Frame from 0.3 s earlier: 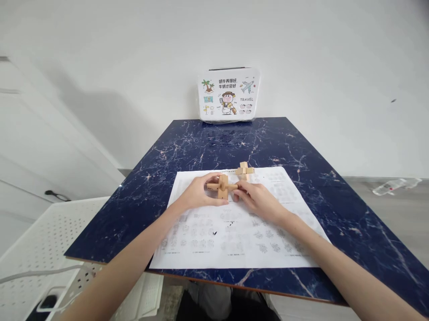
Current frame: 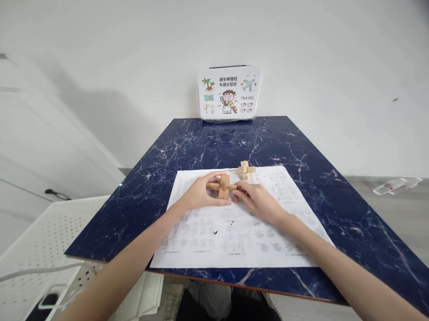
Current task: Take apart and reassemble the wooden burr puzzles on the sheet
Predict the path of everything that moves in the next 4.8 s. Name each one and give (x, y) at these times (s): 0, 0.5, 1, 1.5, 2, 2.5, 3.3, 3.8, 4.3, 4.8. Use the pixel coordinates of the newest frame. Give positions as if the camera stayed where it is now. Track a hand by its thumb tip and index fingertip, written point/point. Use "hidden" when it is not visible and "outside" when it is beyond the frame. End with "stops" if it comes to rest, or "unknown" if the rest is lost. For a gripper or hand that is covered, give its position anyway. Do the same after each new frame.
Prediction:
brown slotted wooden slat: (225, 186) (224, 186) (224, 187) (202, 168) (184, 167) (179, 169) (177, 171) stops
brown notched wooden slat: (215, 186) (214, 190) (213, 191) (214, 190) (213, 190) (213, 191) (212, 190) (217, 182) (219, 189) (228, 183)
brown slotted wooden slat: (225, 193) (225, 195) (223, 192) (221, 189) (221, 189) (221, 190) (221, 189) (224, 181) (230, 187) (244, 180)
left hand: (230, 204)/(227, 174) (228, 205)/(229, 176) (228, 205)/(228, 173) (198, 156)/(209, 157) (170, 153)/(191, 154) (169, 156)/(178, 157) (200, 161)/(203, 160) (218, 172)/(213, 188) (224, 178)/(217, 194) (223, 175)/(217, 190)
right hand: (235, 191)/(238, 199) (236, 191)/(237, 198) (235, 193)/(237, 200) (234, 193)/(237, 200) (234, 195)/(237, 201) (234, 195)/(237, 201) (233, 194)/(236, 201) (237, 179)/(233, 187) (238, 183)/(225, 186) (245, 176)/(237, 175)

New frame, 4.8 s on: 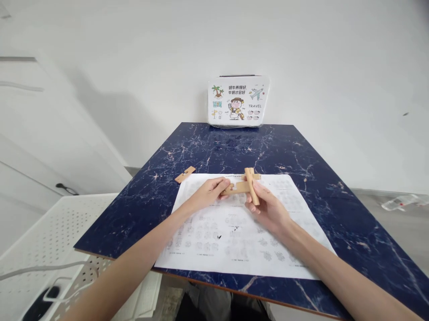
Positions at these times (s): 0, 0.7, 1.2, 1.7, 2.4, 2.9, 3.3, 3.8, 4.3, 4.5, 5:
brown notched wooden slat: (236, 188) (217, 175) (219, 177) (197, 174) stops
brown slotted wooden slat: (252, 186) (255, 203) (248, 205) (249, 205) (202, 183) (203, 180) (204, 176) stops
pale wooden burr puzzle: (253, 175) (253, 175) (253, 175) (253, 175) (251, 174) (247, 177) (236, 182) (226, 187) (226, 193) (226, 194) (224, 196)
left hand: (231, 179)/(223, 194) (219, 176)/(215, 172) (221, 183)/(219, 180) (243, 221)/(246, 201) (201, 190)/(216, 180) (212, 189)/(222, 188) (222, 193)/(227, 181) (229, 200)/(228, 178) (229, 204)/(230, 183) (230, 205)/(230, 184) (231, 209)/(229, 188)
right hand: (252, 182)/(244, 180) (243, 187)/(240, 175) (238, 191)/(234, 184) (247, 191)/(242, 183) (253, 187)/(251, 170) (253, 186)/(246, 175) (246, 185)/(242, 182) (237, 194)/(235, 185) (235, 197)/(234, 194) (235, 197)/(236, 197) (236, 197)/(232, 194)

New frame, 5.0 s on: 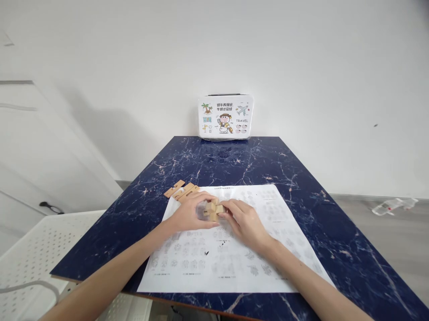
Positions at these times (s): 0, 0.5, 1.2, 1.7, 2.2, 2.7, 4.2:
left hand: (219, 224)/(217, 203) (215, 218)/(214, 213) (215, 218)/(217, 200) (211, 213)/(221, 197) (210, 215)/(221, 199) (217, 222)/(223, 203) (221, 216)/(217, 204)
right hand: (223, 212)/(219, 209) (222, 214)/(216, 210) (222, 215)/(221, 209) (224, 214)/(218, 210) (222, 217)/(221, 215) (227, 210)/(223, 210) (216, 221)/(217, 219)

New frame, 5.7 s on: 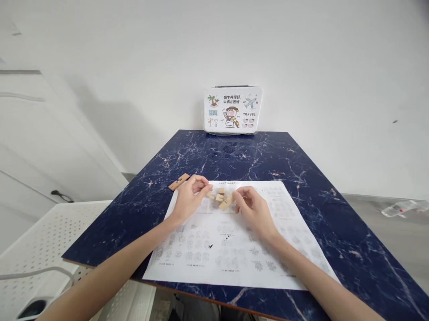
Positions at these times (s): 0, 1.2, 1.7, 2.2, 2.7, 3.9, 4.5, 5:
pale wooden burr puzzle: (223, 199) (213, 198) (212, 195) (214, 191) (210, 186) (205, 185) stops
left hand: (212, 186)/(207, 185) (221, 204)/(215, 190) (220, 205)/(216, 191) (210, 197)/(219, 190) (212, 198)/(219, 196) (213, 200)/(216, 204) (184, 175)/(182, 170) (191, 181)/(190, 169)
right hand: (235, 193)/(236, 198) (229, 210)/(221, 196) (230, 210)/(222, 196) (233, 205)/(229, 197) (233, 206)/(227, 199) (233, 204)/(227, 197) (236, 202)/(231, 196) (236, 202)/(231, 197)

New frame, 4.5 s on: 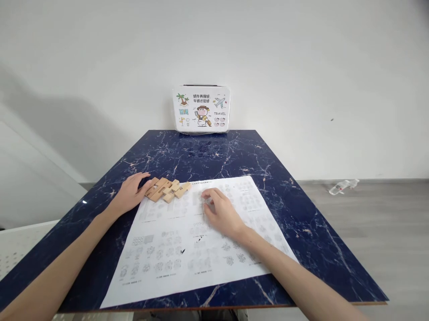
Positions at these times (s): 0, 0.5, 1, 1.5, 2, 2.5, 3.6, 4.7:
brown notched wooden slat: (158, 187) (159, 188) (156, 191) (151, 192) (149, 192) (152, 189) (151, 189) (148, 189)
left hand: (153, 183)/(151, 177) (161, 188)/(161, 176) (163, 189)/(168, 182) (162, 191)/(162, 180) (157, 188)/(156, 179) (166, 190)/(161, 179) (161, 191)/(159, 180) (160, 189)/(157, 180)

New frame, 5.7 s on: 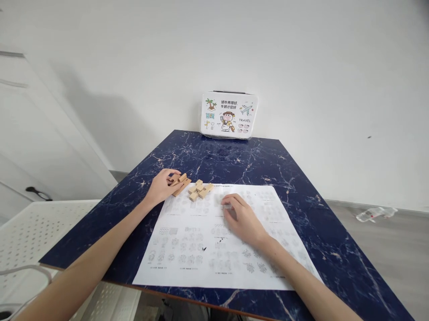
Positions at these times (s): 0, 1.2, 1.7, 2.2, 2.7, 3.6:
brown slotted wooden slat: (176, 179) (180, 181) (182, 181) (183, 180) (167, 168) (211, 191)
brown notched wooden slat: (180, 181) (184, 186) (184, 188) (180, 190) (181, 172) (229, 194)
brown slotted wooden slat: (182, 187) (185, 190) (185, 191) (182, 193) (184, 173) (230, 199)
left hand: (184, 183)/(180, 175) (186, 186)/(176, 184) (186, 186)/(175, 181) (185, 189)/(176, 186) (183, 173)/(180, 173) (230, 194)/(227, 192)
right hand: (228, 210)/(222, 208) (229, 212)/(222, 209) (219, 215)/(216, 204) (218, 212)/(217, 199) (218, 209)/(218, 197) (244, 185)/(233, 190)

